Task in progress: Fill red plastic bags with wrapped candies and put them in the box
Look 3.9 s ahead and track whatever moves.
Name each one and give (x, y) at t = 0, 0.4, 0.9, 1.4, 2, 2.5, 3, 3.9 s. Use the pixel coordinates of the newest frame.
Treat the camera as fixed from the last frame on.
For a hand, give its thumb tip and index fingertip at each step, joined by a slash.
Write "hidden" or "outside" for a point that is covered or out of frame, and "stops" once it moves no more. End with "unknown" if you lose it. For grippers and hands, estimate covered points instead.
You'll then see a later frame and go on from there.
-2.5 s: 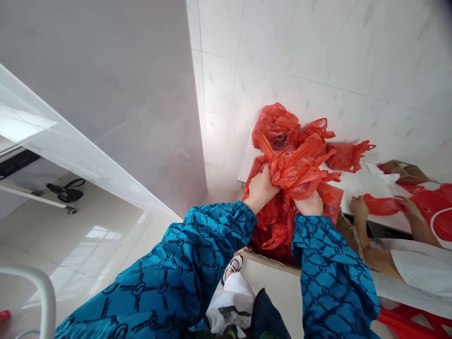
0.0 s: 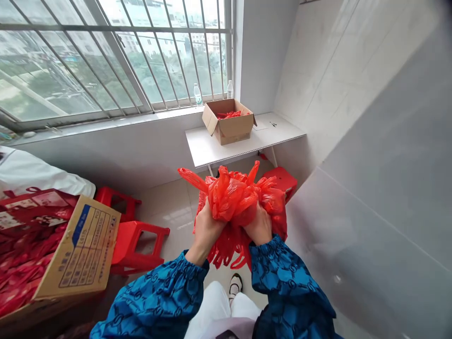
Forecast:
large bundle of red plastic bags: (237, 207) (243, 144) (271, 111) (274, 85) (260, 100) (260, 101) (265, 98) (265, 98)
left hand: (226, 214)/(220, 197) (238, 152)/(236, 142) (267, 117)/(267, 111) (271, 90)/(269, 83) (256, 103)/(254, 104) unknown
right hand: (238, 213)/(247, 203) (245, 157)/(254, 153) (272, 119)/(281, 120) (275, 89)/(280, 90) (261, 104)/(262, 104) (271, 103)/(273, 102) (271, 129)/(271, 131) (277, 182)/(278, 190)

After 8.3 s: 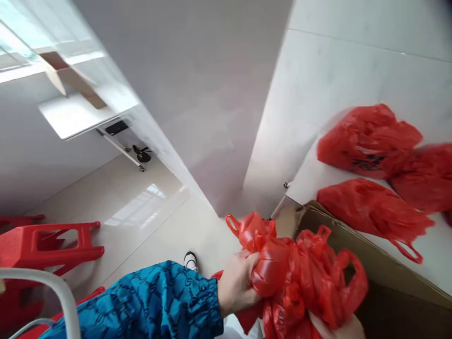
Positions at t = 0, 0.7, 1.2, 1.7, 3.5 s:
small bundle of red plastic bags: (297, 278) (125, 215) (119, 157) (134, 117) (133, 76)
left hand: (268, 283)/(263, 278) (59, 206)/(63, 205) (67, 133)/(69, 133) (96, 92)/(95, 90) (143, 100)/(144, 101)

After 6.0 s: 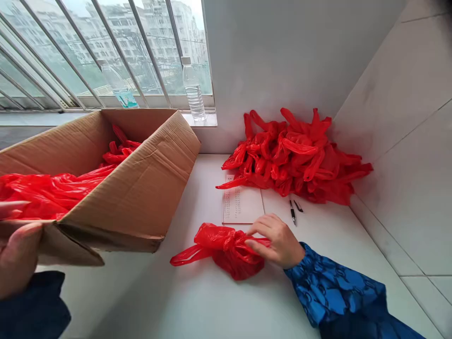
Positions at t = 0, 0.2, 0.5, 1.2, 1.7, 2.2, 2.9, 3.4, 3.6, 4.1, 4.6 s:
red plastic bag with candies: (227, 250) (224, 250) (235, 237) (238, 235) (238, 239) (236, 238) (237, 233) (233, 227) (238, 228) (243, 226) (242, 240)
right hand: (245, 242)/(247, 239) (228, 263)/(239, 253) (246, 228)/(245, 232) (248, 239)/(248, 219) (248, 227)/(246, 224) (248, 221)/(246, 228) (245, 228)/(244, 226) (280, 217)/(281, 222) (263, 222)/(264, 214) (285, 204)/(282, 208) (254, 242)/(249, 243)

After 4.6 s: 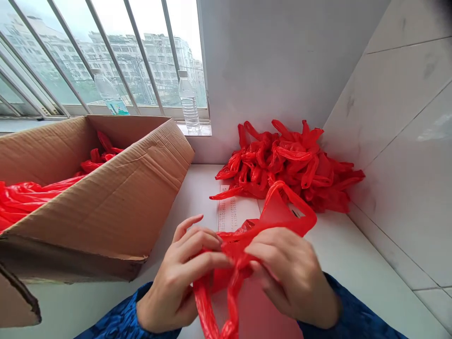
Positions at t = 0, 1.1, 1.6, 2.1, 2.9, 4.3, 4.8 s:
red plastic bag with candies: (244, 254) (248, 259) (249, 255) (242, 258) (240, 261) (242, 265) (242, 265)
red wrapped candy packet: hidden hidden hidden hidden (228, 239) (243, 248) (246, 250)
left hand: (218, 271)/(225, 268) (246, 330)/(231, 290) (223, 279)/(213, 287) (233, 284)/(232, 250) (229, 244)/(221, 238) (223, 270)/(236, 270) (222, 274)/(237, 274)

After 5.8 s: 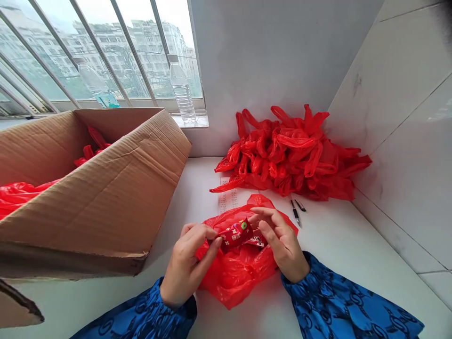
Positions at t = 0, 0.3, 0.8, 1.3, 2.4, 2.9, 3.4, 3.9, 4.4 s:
red plastic bag with candies: (242, 258) (242, 258) (242, 258) (242, 258) (242, 258) (242, 258) (242, 258) (242, 258) (242, 247)
red wrapped candy packet: (235, 234) (238, 239) (242, 238) (238, 253) (241, 245) (241, 246) (243, 247) (256, 233) (251, 238)
left hand: (217, 240)/(219, 247) (219, 243)/(221, 252) (228, 257)/(231, 261) (235, 254)/(234, 229) (229, 243)/(224, 264) (227, 244)/(220, 266) (223, 243)/(217, 267) (234, 271)/(243, 265) (244, 283)/(251, 280)
right hand: (259, 223)/(253, 214) (252, 227)/(254, 233) (256, 224)/(254, 229) (246, 233)/(241, 235) (245, 232)/(243, 241) (246, 231)/(245, 242) (250, 227)/(247, 242) (262, 222)/(260, 230) (253, 237)/(245, 231)

